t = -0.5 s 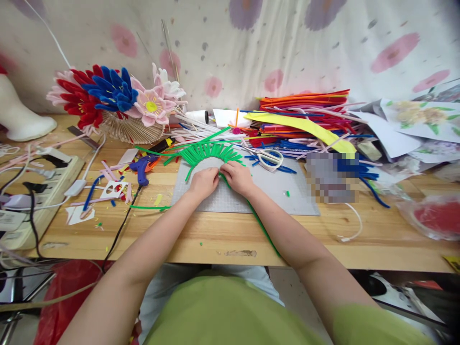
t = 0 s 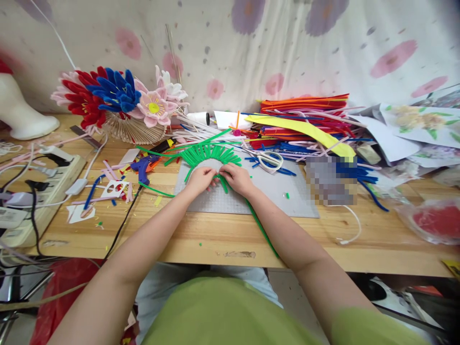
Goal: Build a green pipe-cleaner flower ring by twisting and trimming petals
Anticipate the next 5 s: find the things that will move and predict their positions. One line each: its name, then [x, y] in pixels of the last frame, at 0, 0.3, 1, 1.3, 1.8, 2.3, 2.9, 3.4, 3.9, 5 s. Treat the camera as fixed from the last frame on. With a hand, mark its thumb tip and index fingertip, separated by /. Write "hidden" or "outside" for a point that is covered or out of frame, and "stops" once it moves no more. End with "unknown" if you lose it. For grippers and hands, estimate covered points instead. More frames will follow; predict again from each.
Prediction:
left hand: [217, 172]/[218, 176] [220, 178]/[218, 180] [219, 182]/[218, 182] [219, 182]/[216, 184] [219, 180]/[217, 180] [219, 180]/[217, 183] [221, 178]/[216, 185] [220, 172]/[217, 179] [223, 170]/[222, 168] [233, 171]/[229, 180]
right hand: [221, 171]/[218, 173] [223, 175]/[219, 176] [223, 177]/[219, 179] [223, 177]/[220, 179] [223, 176]/[221, 178] [223, 172]/[221, 171] [226, 175]/[223, 169] [226, 177]/[225, 175] [229, 182]/[227, 172] [240, 179]/[238, 178]

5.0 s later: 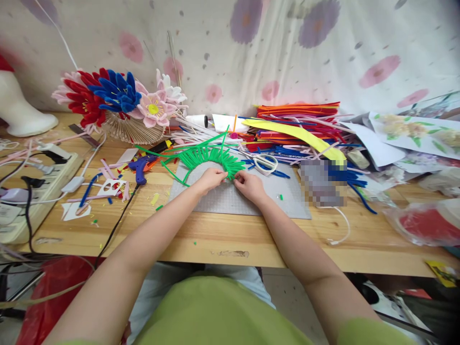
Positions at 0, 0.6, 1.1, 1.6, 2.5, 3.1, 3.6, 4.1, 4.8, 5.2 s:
green pipe-cleaner petal ring: [213, 157] [214, 155] [215, 156] [213, 159] [215, 159] [213, 159] [213, 161] [211, 164] [206, 164] [205, 161]
left hand: [229, 173]/[225, 182] [229, 165]/[228, 172] [228, 168]/[226, 176] [222, 169]/[221, 174] unknown
right hand: [236, 181]/[234, 179] [232, 175]/[231, 167] [232, 172]/[228, 171] [227, 180]/[229, 186] [237, 179]/[237, 186] [233, 179]/[234, 183] [237, 196]/[238, 194] [230, 193]/[232, 193] [212, 181]/[210, 181] [206, 181]/[206, 181]

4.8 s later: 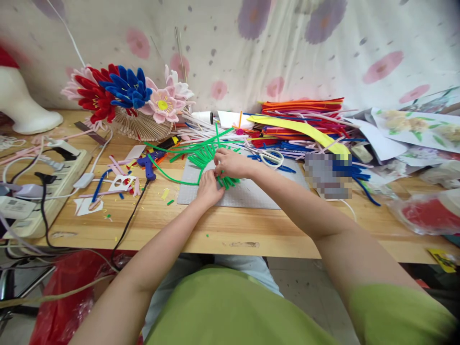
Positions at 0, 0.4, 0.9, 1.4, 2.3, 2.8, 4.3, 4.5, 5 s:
left hand: [222, 187]/[219, 175] [219, 186]/[212, 165] [210, 177]/[213, 176] [215, 179]/[215, 175] [226, 172]/[217, 175] [227, 164]/[223, 168] [229, 166]/[218, 170] [227, 161]/[217, 166] [225, 161]/[219, 167]
right hand: [220, 176]/[219, 176] [215, 176]/[214, 176] [219, 187]/[221, 184] [228, 184]/[224, 186] [226, 182]/[226, 182] [226, 178]/[226, 176] [223, 182]/[226, 182] [224, 180]/[227, 179] [225, 179]/[225, 178]

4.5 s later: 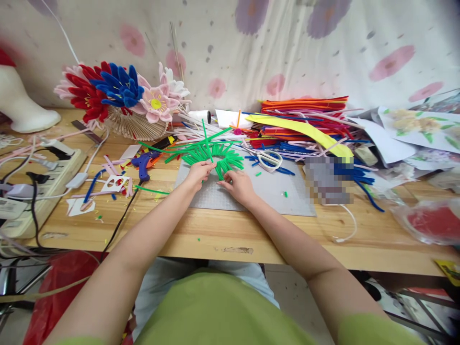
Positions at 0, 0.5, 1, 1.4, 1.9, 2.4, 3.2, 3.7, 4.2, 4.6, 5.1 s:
left hand: [222, 162]/[212, 167] [220, 163]/[214, 169] [218, 161]/[212, 168] [219, 162]/[213, 168] [222, 172]/[216, 172] [222, 173]/[216, 170] [223, 175]/[218, 174] [223, 171]/[221, 174] [224, 173]/[217, 173] [221, 170]/[216, 171] [221, 169]/[217, 170]
right hand: [219, 181]/[222, 180] [220, 181]/[221, 179] [219, 179]/[222, 183] [215, 183]/[219, 186] [215, 164]/[211, 163] [217, 168]/[209, 162] [219, 171]/[210, 164] [221, 167]/[219, 164] [218, 167]/[218, 166] [218, 170]/[214, 169] [218, 169]/[213, 168]

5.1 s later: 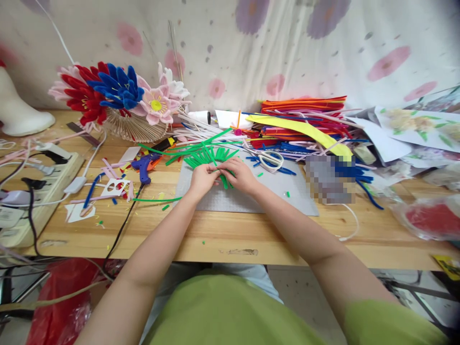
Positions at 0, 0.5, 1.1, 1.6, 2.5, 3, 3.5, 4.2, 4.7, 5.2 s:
left hand: [223, 171]/[219, 171] [221, 171]/[218, 168] [219, 174]/[218, 176] [222, 168]/[216, 168] [218, 162]/[217, 165] [225, 173]/[226, 171] [227, 175]/[226, 173] [226, 167]/[222, 171] stops
right hand: [221, 171]/[215, 170] [225, 170]/[219, 171] [223, 177]/[218, 163] [223, 185]/[216, 180] [235, 186]/[228, 185] [231, 188]/[226, 188] [224, 176]/[225, 178] [224, 183]/[226, 178] [225, 181]/[228, 183] [228, 178]/[229, 184]

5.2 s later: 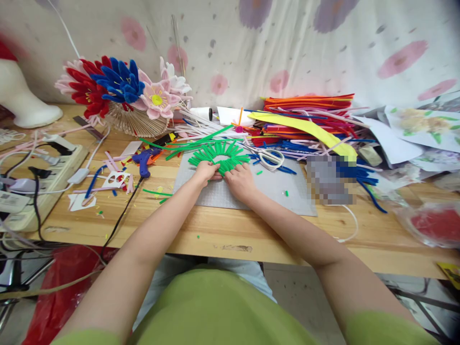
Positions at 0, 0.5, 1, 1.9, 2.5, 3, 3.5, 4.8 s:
left hand: [224, 164]/[216, 165] [222, 162]/[216, 165] [223, 163]/[215, 167] [228, 171]/[220, 173] [222, 170]/[220, 173] [221, 167]/[219, 163] [221, 169]/[218, 171] [227, 175]/[220, 173]
right hand: [226, 175]/[227, 181] [226, 176]/[226, 182] [224, 171]/[225, 171] [222, 167]/[220, 167] [222, 165]/[219, 166] [222, 165]/[221, 168] [224, 167]/[224, 161] [223, 162]/[224, 167]

